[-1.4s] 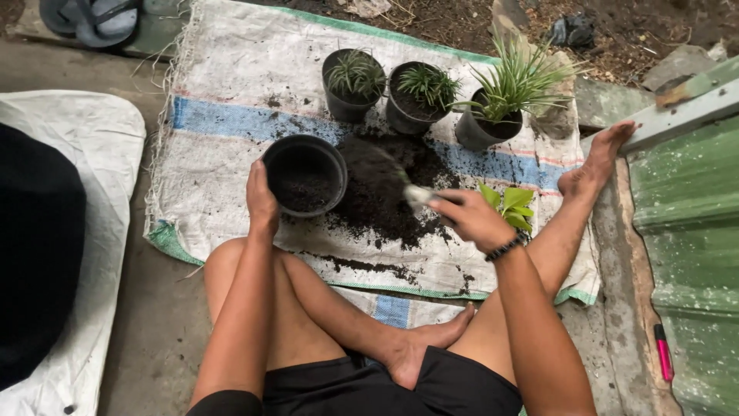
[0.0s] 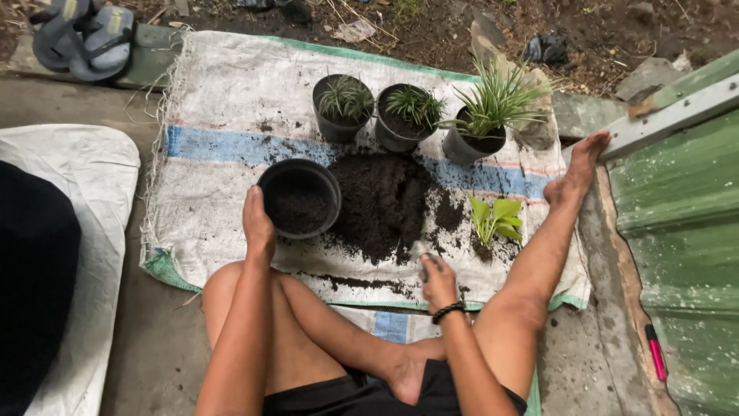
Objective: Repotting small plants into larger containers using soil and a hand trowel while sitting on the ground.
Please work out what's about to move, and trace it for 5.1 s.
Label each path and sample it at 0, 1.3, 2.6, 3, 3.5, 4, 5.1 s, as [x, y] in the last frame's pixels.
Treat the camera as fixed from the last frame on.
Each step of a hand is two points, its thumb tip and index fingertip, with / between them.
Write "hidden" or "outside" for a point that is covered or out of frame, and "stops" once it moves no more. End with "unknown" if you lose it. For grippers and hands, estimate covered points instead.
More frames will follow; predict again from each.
hand trowel: [417, 245] [395, 193] [440, 219] [444, 209] [359, 190] [415, 183] [428, 222]
right hand: [427, 257]/[427, 255] [414, 226]/[415, 205] [461, 238]/[463, 235] [476, 226]/[474, 221] [394, 195]/[393, 187] [426, 215]/[432, 200] [447, 237]/[447, 235]

